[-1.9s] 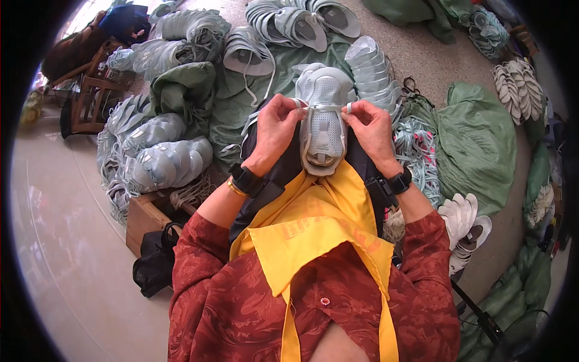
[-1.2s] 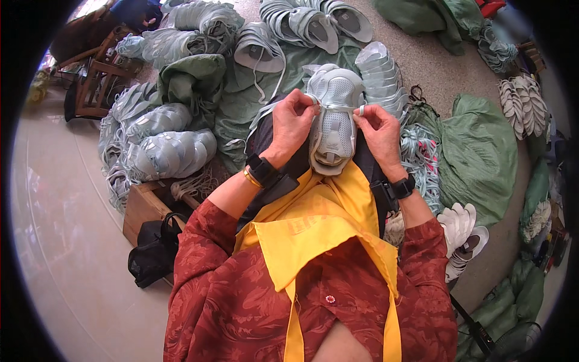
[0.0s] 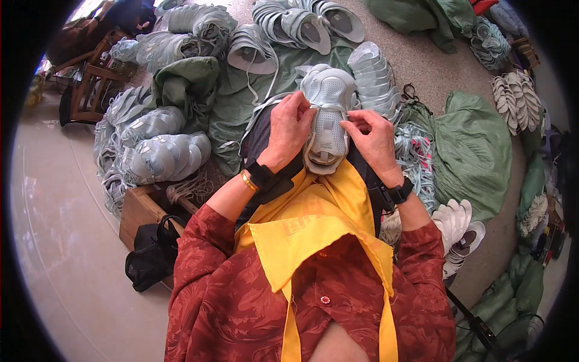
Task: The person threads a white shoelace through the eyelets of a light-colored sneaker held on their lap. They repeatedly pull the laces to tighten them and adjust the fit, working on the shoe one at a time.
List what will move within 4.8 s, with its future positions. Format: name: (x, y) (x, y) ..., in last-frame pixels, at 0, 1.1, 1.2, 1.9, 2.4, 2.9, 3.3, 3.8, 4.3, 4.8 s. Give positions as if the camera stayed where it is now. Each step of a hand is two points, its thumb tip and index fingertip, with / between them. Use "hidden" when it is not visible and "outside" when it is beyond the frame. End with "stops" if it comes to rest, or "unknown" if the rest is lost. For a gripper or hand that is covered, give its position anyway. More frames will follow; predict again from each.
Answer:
white shoelace: (327, 108) (331, 112) (332, 111) (329, 107) (321, 111) (316, 109) (327, 108) (332, 105) (337, 113) (330, 113)
left hand: (315, 112)/(306, 108) (311, 120)/(310, 111) (311, 120)/(310, 112) (312, 118)/(312, 108) (313, 118)/(310, 110) (311, 114)/(309, 107) (312, 115)/(311, 107) (339, 124)/(336, 113) (289, 98)/(287, 104) (181, 113)/(178, 118)
right hand: (345, 122)/(351, 115) (346, 124)/(351, 120) (346, 124)/(350, 119) (350, 120)/(349, 118) (327, 117)/(328, 112) (321, 114)/(323, 110) (341, 111)/(344, 113) (355, 105)/(355, 110) (407, 115)/(404, 124) (451, 160)/(447, 160)

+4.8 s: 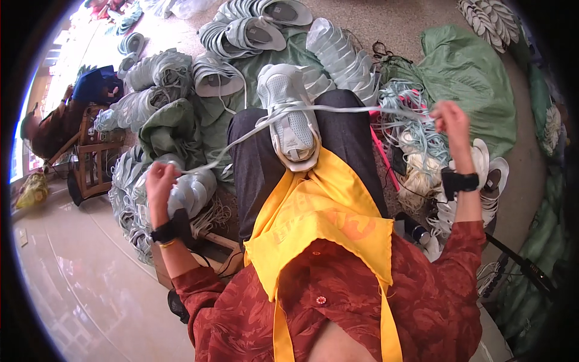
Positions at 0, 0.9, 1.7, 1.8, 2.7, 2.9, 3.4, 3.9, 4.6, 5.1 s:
left hand: (169, 162)/(168, 167) (269, 119)/(267, 119) (273, 115)/(267, 119) (279, 119)/(271, 117) (283, 130)/(274, 128) (283, 131)/(273, 128) (278, 130)/(268, 129) (248, 149)/(238, 148) (279, 129)/(270, 127) (279, 126)/(274, 123)
right hand: (440, 103)/(436, 104) (295, 100)/(298, 100) (342, 112)/(348, 117) (354, 119)/(359, 124) (305, 101)/(305, 96) (304, 97)/(305, 98) (301, 109)/(303, 100) (310, 117)/(314, 106) (307, 114)/(313, 106) (308, 113)/(310, 104)

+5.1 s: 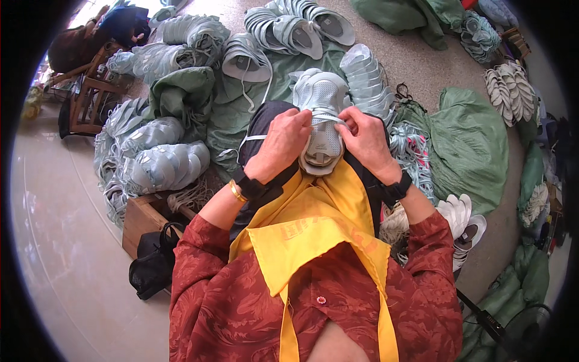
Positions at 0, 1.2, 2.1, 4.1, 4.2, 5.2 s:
left hand: (309, 127)/(306, 123) (267, 126)/(261, 124) (135, 141)/(131, 142) (293, 124)/(292, 125) (292, 125)/(292, 125) (298, 123)/(295, 124)
right hand: (339, 126)/(344, 118) (375, 133)/(375, 130) (453, 167)/(451, 162) (349, 122)/(348, 121) (349, 122)/(348, 121) (344, 124)/(346, 122)

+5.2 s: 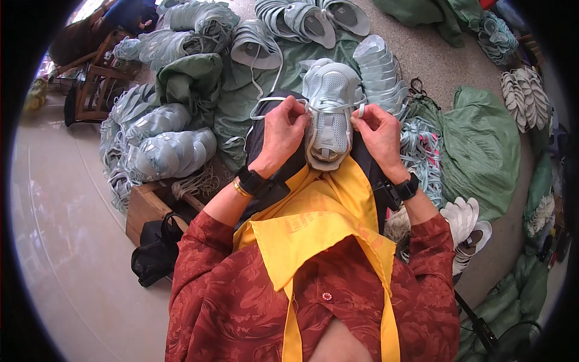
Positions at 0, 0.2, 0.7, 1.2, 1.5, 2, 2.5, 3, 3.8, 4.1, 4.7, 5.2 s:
light grey mesh sneaker upper: (329, 116) (329, 116) (330, 116) (330, 116) (330, 116) (331, 116) (333, 114) (331, 104) (319, 87) (322, 88) (315, 113) (306, 128)
white shoelace: (329, 107) (329, 106) (331, 106) (330, 106) (330, 106) (331, 105) (332, 102) (316, 109) hidden hidden (309, 96) (327, 105)
left hand: (305, 115)/(302, 116) (306, 115)/(301, 114) (311, 116)/(304, 112) (312, 116)/(301, 113) (311, 116)/(304, 114) (315, 128)/(310, 114) (312, 118)/(313, 109) (308, 117)/(307, 114) (288, 99)/(284, 95) (293, 98)/(288, 93) (292, 98)/(288, 95) (291, 101)/(288, 98)
right hand: (354, 118)/(356, 116) (354, 118)/(356, 116) (352, 117)/(357, 115) (353, 120)/(358, 115) (350, 124)/(356, 117) (356, 125)/(355, 115) (356, 116)/(356, 114) (323, 121)/(323, 118) (292, 106)/(299, 104) (291, 103)/(296, 101) (322, 112)/(325, 109) (363, 149)/(354, 144)

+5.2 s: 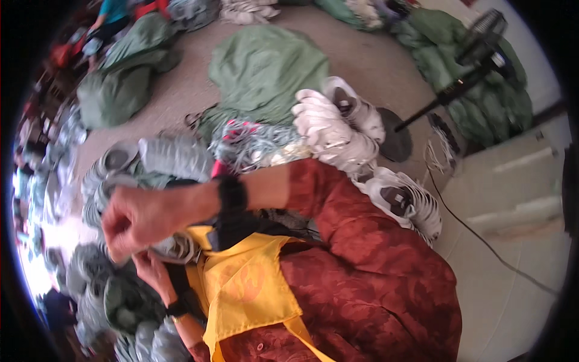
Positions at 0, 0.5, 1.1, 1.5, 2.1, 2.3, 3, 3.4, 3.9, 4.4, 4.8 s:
light grey mesh sneaker upper: (170, 246) (160, 232) (145, 238) (149, 235) (162, 229) stops
white shoelace: (143, 233) (139, 230) (134, 228) (150, 229) (164, 230) (163, 229) (161, 227) (158, 227) (158, 225) (157, 227) (159, 230)
left hand: (146, 248)/(143, 249) (148, 246)/(148, 250) (157, 235)/(156, 238) (139, 266)/(146, 270) (146, 300)/(147, 306) (148, 272)/(144, 277) (156, 240)/(151, 239) (163, 239)/(155, 243) (166, 241)/(160, 246) (162, 246)/(158, 252) (166, 255)/(161, 259)
right hand: (119, 257)/(119, 259) (110, 187)/(107, 193) (104, 202)/(107, 215) (164, 143)/(166, 151) (252, 128)/(251, 129) (207, 167)/(206, 165) (179, 207)/(185, 206) (164, 209)/(163, 202) (161, 210)/(165, 211) (172, 221)/(165, 211) (175, 223)/(176, 213)

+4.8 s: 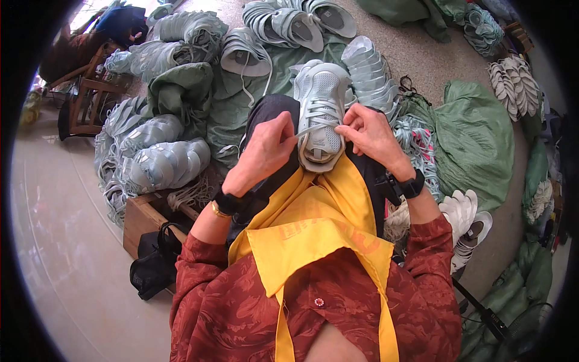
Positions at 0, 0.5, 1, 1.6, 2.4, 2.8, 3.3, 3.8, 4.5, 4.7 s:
white shoelace: (321, 118) (323, 120) (323, 120) (326, 111) (326, 116) (316, 117) (328, 122) (334, 116) (326, 109) (326, 109)
left hand: (297, 137)/(288, 133) (297, 126)/(286, 128) (310, 134)/(300, 126) (307, 125)/(303, 114) (303, 126)/(295, 124) (297, 122)/(295, 121) (298, 115)/(296, 119) (324, 135)/(316, 127) (313, 117)/(312, 109) (313, 114)/(312, 109)
right hand: (339, 133)/(348, 129) (353, 126)/(359, 127) (341, 134)/(350, 130) (340, 129)/(350, 124) (365, 126)/(367, 127) (323, 94)/(320, 97) (406, 121)/(409, 142) (355, 134)/(355, 130) (337, 123)/(341, 120) (336, 122)/(341, 121)

